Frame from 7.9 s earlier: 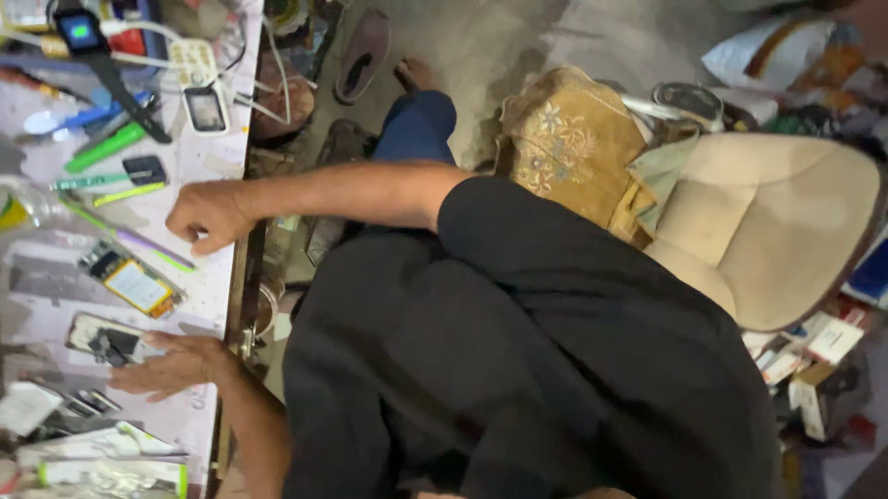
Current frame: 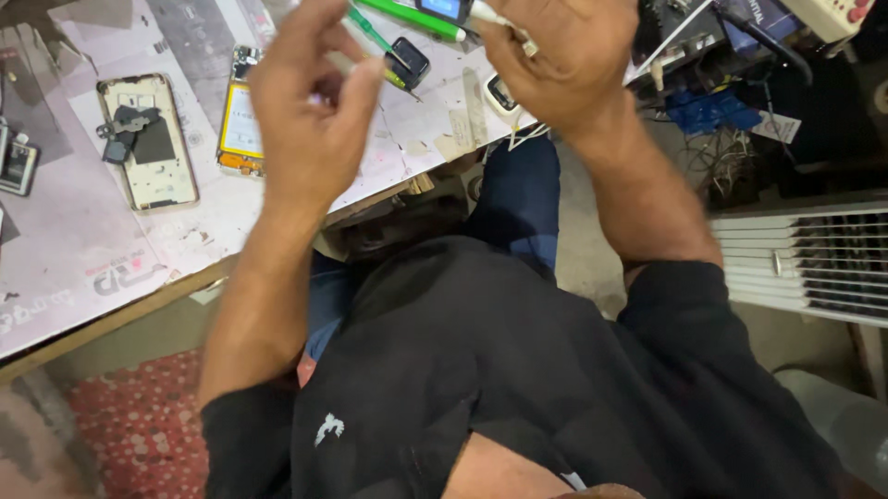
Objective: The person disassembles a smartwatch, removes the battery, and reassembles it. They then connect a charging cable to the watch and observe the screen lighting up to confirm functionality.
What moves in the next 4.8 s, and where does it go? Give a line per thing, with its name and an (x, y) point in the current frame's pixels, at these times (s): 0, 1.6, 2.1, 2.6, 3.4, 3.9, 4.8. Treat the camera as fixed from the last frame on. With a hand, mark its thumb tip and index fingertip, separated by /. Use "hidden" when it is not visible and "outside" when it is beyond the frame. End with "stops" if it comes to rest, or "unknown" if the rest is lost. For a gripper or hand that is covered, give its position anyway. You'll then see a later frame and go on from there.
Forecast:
black smartwatch: (444, 7) hidden hidden hidden (334, 47) (337, 50) (340, 53)
black watch back cover: hidden hidden hidden hidden (357, 43) (413, 14) (412, 31)
white charging cable: (519, 37) (351, 108) (348, 108) (344, 108) (345, 131) (339, 129) (336, 128)
left hand: (353, 73)/(324, 26) (256, 70)/(217, 58) unknown

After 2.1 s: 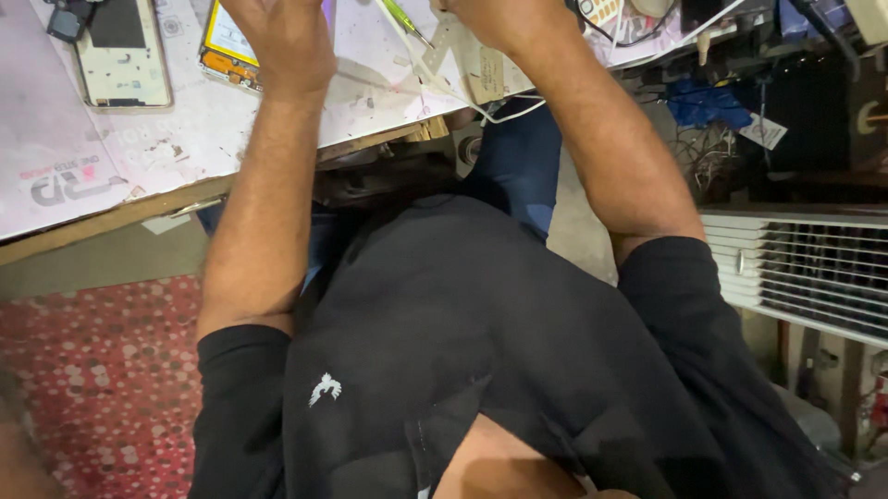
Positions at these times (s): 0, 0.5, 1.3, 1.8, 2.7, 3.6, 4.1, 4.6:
white charging cable: (397, 38) (397, 37) (414, 61) (407, 57) (395, 57) (411, 65) (411, 71) (415, 65)

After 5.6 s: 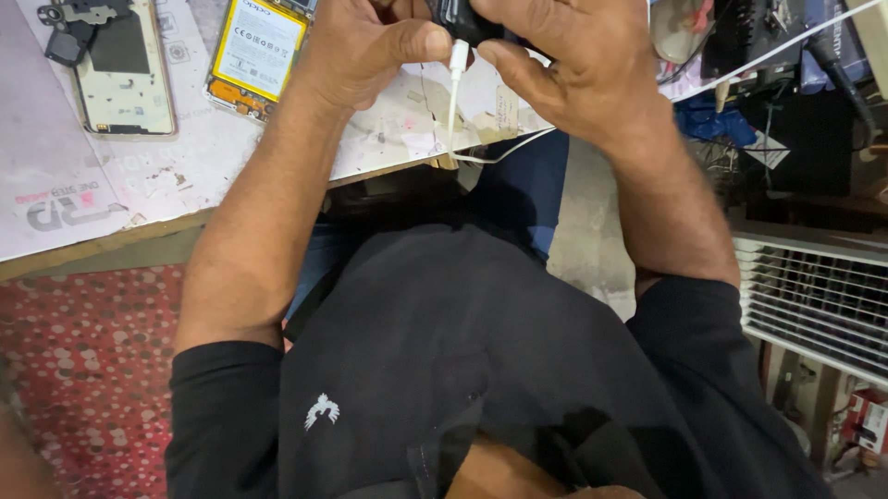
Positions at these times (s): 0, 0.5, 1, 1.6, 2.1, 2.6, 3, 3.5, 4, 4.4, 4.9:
black smartwatch: (461, 17) (464, 17) (465, 13) (467, 18) (471, 20) (486, 13) (492, 13) (481, 12) outside (486, 22) (472, 44)
black watch back cover: (476, 17) (481, 19) (479, 14) (476, 18) (481, 20) hidden hidden hidden hidden (489, 10) (477, 36)
white charging cable: (452, 108) (457, 109) (460, 108) (466, 109) (471, 104) (442, 105) (447, 110) (443, 104) (500, 98) (536, 98) (510, 120)
left hand: (440, 47)/(425, 38) (446, 49)/(427, 38) (454, 51)/(432, 45) (450, 47)/(446, 28) (455, 42)/(449, 29) (457, 17)/(438, 23) (470, 32)/(455, 24) (470, 11)/(456, 7) (454, 7)/outside (470, 69)/(465, 6) (468, 84)/(462, 32)
right hand: (497, 53)/(494, 4) (485, 54)/(488, 3) (482, 53)/outside (487, 63)/(474, 6) (486, 57)/(483, 13) unknown

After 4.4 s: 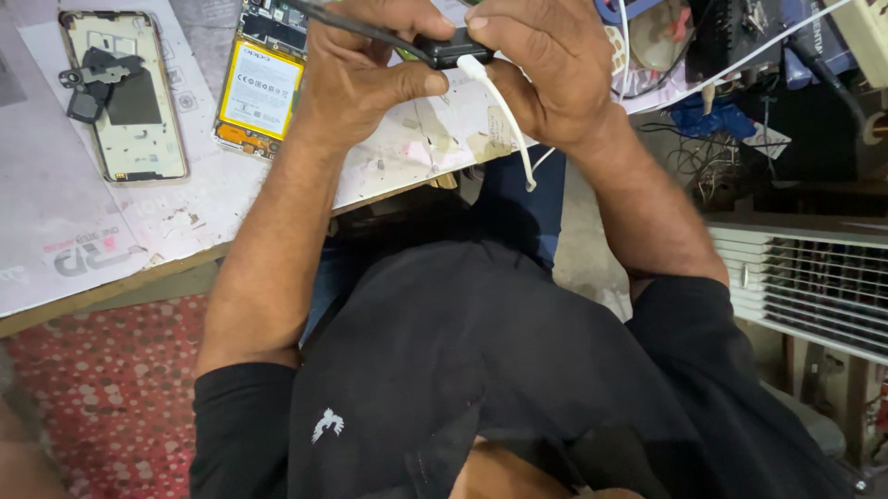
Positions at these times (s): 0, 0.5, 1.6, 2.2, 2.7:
black smartwatch: (455, 51) (443, 73) (476, 39) outside outside
black watch back cover: (457, 40) (447, 65) (478, 36) hidden hidden
white charging cable: (509, 116) (485, 139) (470, 134) (673, 80) (699, 79)
left hand: (445, 94)/(436, 37) (442, 110)/(432, 63) (454, 74)/(446, 4) (453, 39)/outside (457, 48)/outside
right hand: (478, 58)/(483, 28) (456, 85)/(464, 52) (518, 51)/(517, 31) outside outside

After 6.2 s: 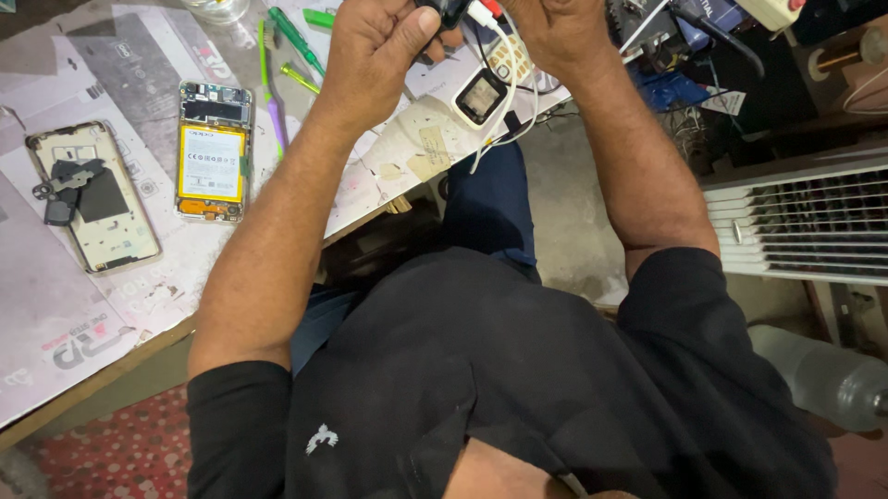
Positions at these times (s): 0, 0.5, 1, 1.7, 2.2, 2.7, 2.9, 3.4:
black smartwatch: (447, 8) (445, 7) (442, 1) outside outside stops
white charging cable: (513, 67) (511, 65) (508, 56) (511, 41) stops
left hand: (434, 17)/(443, 33) (430, 15)/(442, 31) (428, 17)/(438, 4) (422, 9)/outside (429, 12)/outside (424, 12)/(425, 22) (423, 10)/outside (419, 9)/outside

